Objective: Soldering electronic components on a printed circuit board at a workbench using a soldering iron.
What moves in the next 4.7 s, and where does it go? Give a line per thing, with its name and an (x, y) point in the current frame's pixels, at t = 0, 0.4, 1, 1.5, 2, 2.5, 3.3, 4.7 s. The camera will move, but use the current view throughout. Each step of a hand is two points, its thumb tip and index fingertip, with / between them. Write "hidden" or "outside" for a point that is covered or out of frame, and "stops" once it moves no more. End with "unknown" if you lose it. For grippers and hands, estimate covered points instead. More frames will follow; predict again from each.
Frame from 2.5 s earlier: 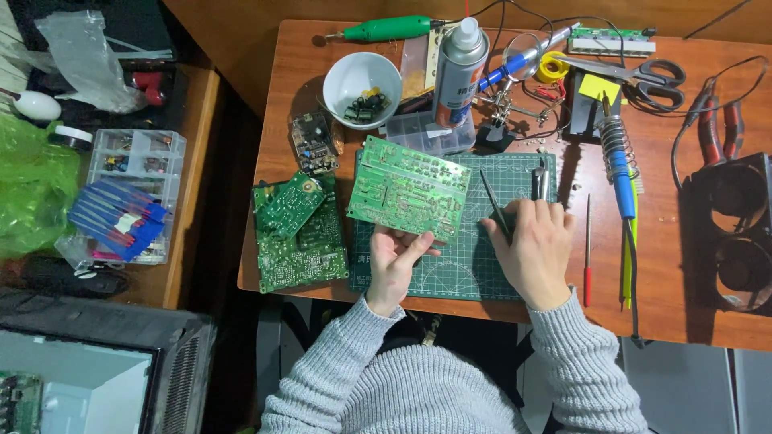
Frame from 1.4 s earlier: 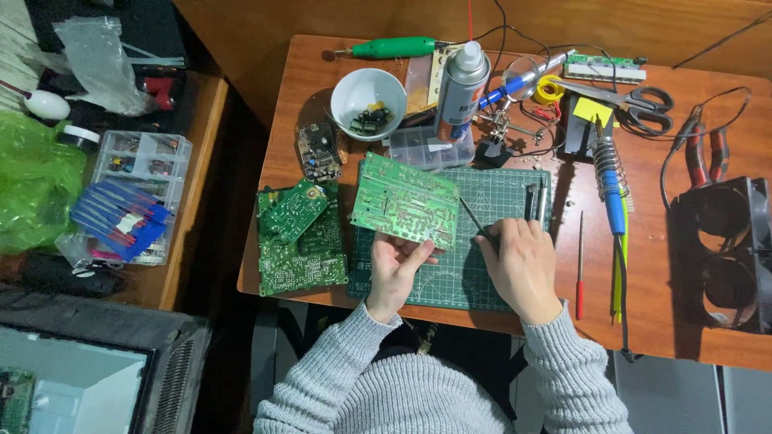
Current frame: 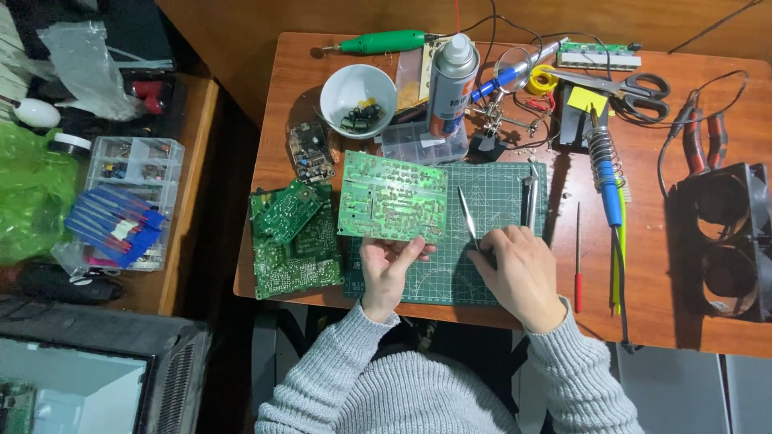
large light green circuit board: (393, 198) (395, 200) (394, 199) (394, 199) (394, 199) (399, 199) (403, 201) (413, 207)
red-handled needle file: (473, 235) (471, 237) (488, 226) (474, 239) (466, 247) (496, 218) (459, 244) (457, 244)
right hand: (477, 257)/(487, 251) (481, 249)/(487, 253) (480, 235)/(499, 231) (484, 248)/(489, 246) (481, 260)/(485, 257) (501, 242)/(501, 239) (466, 244)/(460, 245) (467, 246)/(462, 246)

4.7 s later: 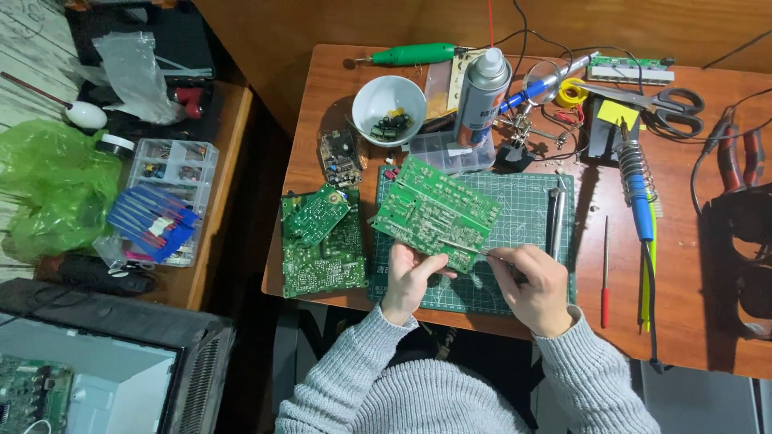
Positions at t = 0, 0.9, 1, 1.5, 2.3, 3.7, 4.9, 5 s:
left hand: (440, 263)/(434, 246) (440, 259)/(434, 240) (440, 259)/(434, 240) (440, 258)/(433, 237) (442, 254)/(436, 232) (438, 258)/(428, 237) (426, 265)/(417, 241) (426, 265)/(417, 242)

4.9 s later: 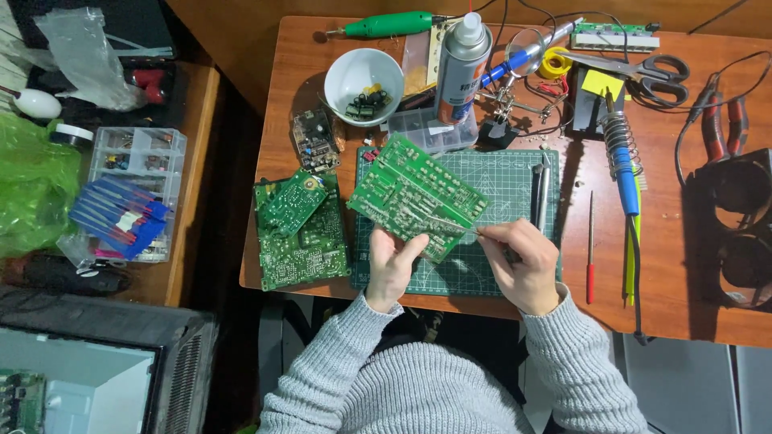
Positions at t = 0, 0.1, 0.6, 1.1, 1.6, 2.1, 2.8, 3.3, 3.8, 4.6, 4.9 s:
red-handled needle file: (475, 230) (475, 230) (477, 229) (482, 225) (475, 235) (476, 235) (476, 236) (476, 236) (479, 233) (483, 233) (499, 233)
left hand: (411, 248)/(401, 225) (411, 248)/(401, 225) (422, 230)/(414, 211) (420, 230)/(415, 213) (414, 230)/(411, 213) (414, 231)/(411, 213) (412, 231)/(411, 220) (414, 234)/(412, 218) (416, 232)/(410, 214) (404, 254)/(392, 225) (400, 262)/(390, 232)
right hand: (483, 232)/(477, 230) (484, 233)/(477, 230) (487, 231)/(480, 227) (490, 229)/(484, 223) (481, 235)/(483, 234) (481, 234)/(483, 234) (481, 235)/(483, 236) (483, 235)/(484, 237) (488, 233)/(489, 235) (491, 231)/(491, 234) (490, 231)/(493, 224)

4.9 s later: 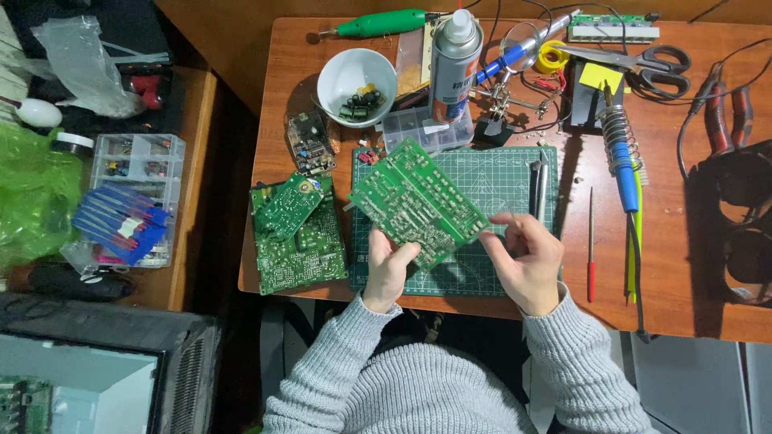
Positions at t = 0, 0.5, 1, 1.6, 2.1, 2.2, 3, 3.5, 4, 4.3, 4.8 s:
red-handled needle file: (496, 233) (498, 217) (495, 221) (492, 219) (494, 218) (494, 219) (496, 219) (502, 216) (499, 218) stops

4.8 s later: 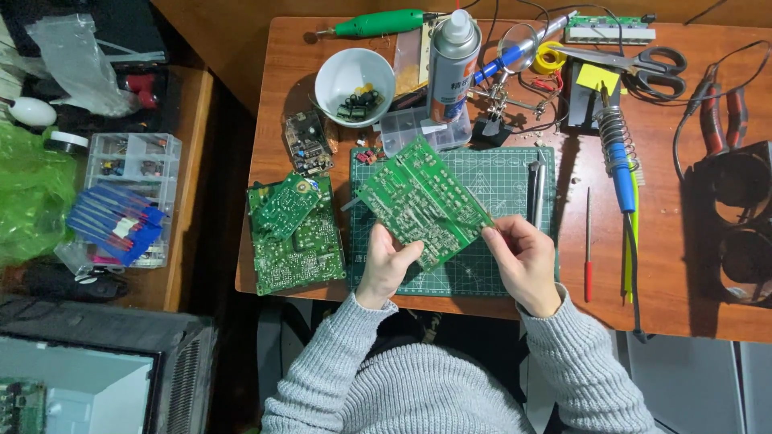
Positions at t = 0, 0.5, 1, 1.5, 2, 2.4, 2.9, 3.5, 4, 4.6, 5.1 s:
left hand: (398, 257)/(395, 229) (401, 255)/(397, 227) (398, 256)/(394, 228) (401, 257)/(397, 227) (402, 256)/(396, 227) (403, 258)/(396, 227) (405, 257)/(396, 224) (407, 257)/(393, 223) (406, 257)/(392, 225) (405, 250)/(392, 216) (415, 249)/(401, 212)

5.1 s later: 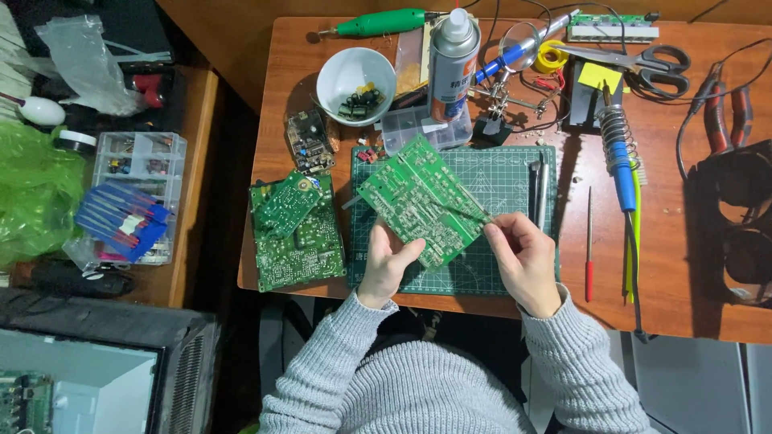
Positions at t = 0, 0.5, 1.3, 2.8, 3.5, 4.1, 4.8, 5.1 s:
red-handled needle file: (490, 218) (482, 234) (470, 238) stops
left hand: (416, 247)/(403, 210) (413, 242)/(395, 197) (402, 254)/(387, 223) (399, 252)/(396, 226) (398, 253)/(392, 225) (407, 252)/(400, 223) (413, 242)/(404, 215) (412, 242)/(405, 219)
right hand: (491, 227)/(487, 232) (475, 236)/(480, 233) (473, 236)/(477, 242) (469, 239)/(473, 241) (467, 239)/(469, 241) stops

